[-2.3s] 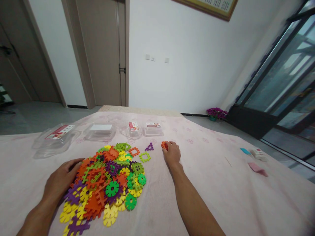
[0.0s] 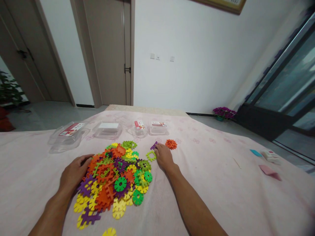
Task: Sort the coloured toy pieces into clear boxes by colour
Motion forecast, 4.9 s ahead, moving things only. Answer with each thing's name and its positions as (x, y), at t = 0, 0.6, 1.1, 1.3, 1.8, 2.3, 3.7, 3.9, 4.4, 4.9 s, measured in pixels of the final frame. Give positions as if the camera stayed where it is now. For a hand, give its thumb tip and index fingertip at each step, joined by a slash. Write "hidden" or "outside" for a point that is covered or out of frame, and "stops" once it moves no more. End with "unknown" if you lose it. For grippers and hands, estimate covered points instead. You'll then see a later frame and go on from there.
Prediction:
small solid orange piece: (129, 176) (129, 176) (130, 180) (134, 161) (171, 141) (170, 143) (170, 143) (170, 143) (170, 143) hidden
orange square frame piece: hidden hidden hidden (112, 186) (112, 186) (112, 186) (112, 186) (112, 174) (120, 169) (158, 142)
right hand: (156, 149)/(155, 145) (132, 173)/(132, 171) (133, 174)/(134, 171) (138, 160)/(141, 157) (175, 144)/(174, 142) (164, 146)/(160, 145) (111, 190)/(112, 170) (123, 172)/(123, 165) (129, 167)/(129, 165) (160, 141)/(161, 140)

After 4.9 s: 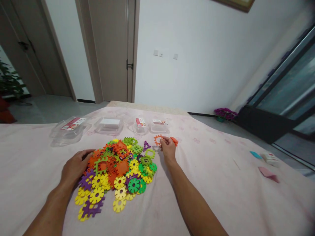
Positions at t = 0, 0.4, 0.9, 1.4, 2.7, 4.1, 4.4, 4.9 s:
orange square frame piece: (159, 140) (171, 140) (171, 141) (171, 141) hidden hidden hidden hidden
orange openwork toy piece: (122, 151) (122, 151) (122, 151) (123, 153) (171, 137) (168, 137) stops
solid orange square piece: (122, 168) (122, 168) (122, 168) (122, 168) (122, 168) (123, 169) (140, 148) (172, 139)
right hand: (161, 139)/(162, 138) (175, 142)/(178, 138) (129, 163)/(125, 153) (130, 163)/(128, 160) (174, 141)/(175, 138) (126, 165)/(127, 164) (143, 147)/(142, 146) (174, 142)/(175, 137)

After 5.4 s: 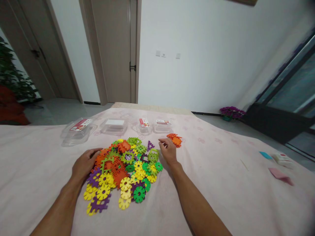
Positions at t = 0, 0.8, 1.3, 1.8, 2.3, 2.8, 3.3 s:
orange window panel piece: (121, 176) (120, 174) (165, 136) (173, 137) (175, 139) stops
lime green ring piece: (128, 157) (128, 157) (128, 157) (128, 157) (128, 157) (135, 152) (188, 141)
left hand: (100, 151)/(102, 150) (104, 146)/(109, 146) (105, 146)/(109, 147) stops
right hand: (161, 143)/(159, 141) (123, 174)/(127, 169) (168, 140)/(167, 138) (176, 143)/(173, 138) (130, 167)/(131, 151) (140, 153)/(138, 150) (193, 140)/(191, 138)

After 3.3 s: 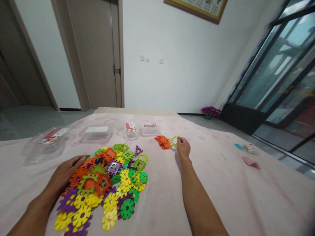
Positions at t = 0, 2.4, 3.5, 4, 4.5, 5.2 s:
lime green ring piece: (174, 141) hidden (183, 149) hidden hidden hidden
lime green window panel piece: (139, 165) (181, 146) (187, 151) hidden hidden hidden
lime green square frame piece: (142, 158) (142, 158) (149, 152) (182, 145) stops
right hand: (179, 140)/(177, 138) (184, 142)/(185, 141) (152, 150)/(152, 149) (185, 144)/(186, 142) (181, 150)/(180, 146) (133, 167)/(132, 162)

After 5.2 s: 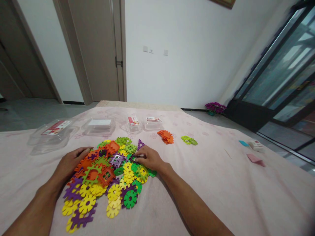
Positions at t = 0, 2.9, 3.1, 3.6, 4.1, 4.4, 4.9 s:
purple square frame piece: (134, 159) (147, 138) stops
yellow snowflake disc: (142, 172) (143, 169) (145, 168) (152, 150) (158, 149) stops
right hand: (136, 160)/(135, 155) (146, 177)/(140, 165) (145, 173)/(144, 164) (151, 147)/(151, 148) (155, 149)/(152, 147) (129, 176)/(128, 162) (127, 181)/(127, 165)

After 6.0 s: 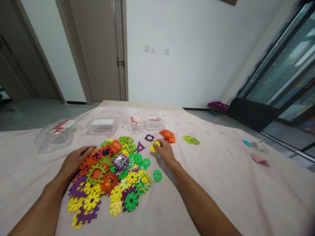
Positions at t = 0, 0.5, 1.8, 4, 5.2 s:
yellow snowflake disc: (143, 176) (143, 176) (146, 178) (160, 150) hidden
yellow snowflake disc: (132, 178) (132, 178) hidden (132, 166) (163, 148)
right hand: (153, 144)/(154, 144) (142, 162)/(141, 162) (147, 182)/(144, 174) (132, 165)/(132, 164) (142, 153)/(139, 149)

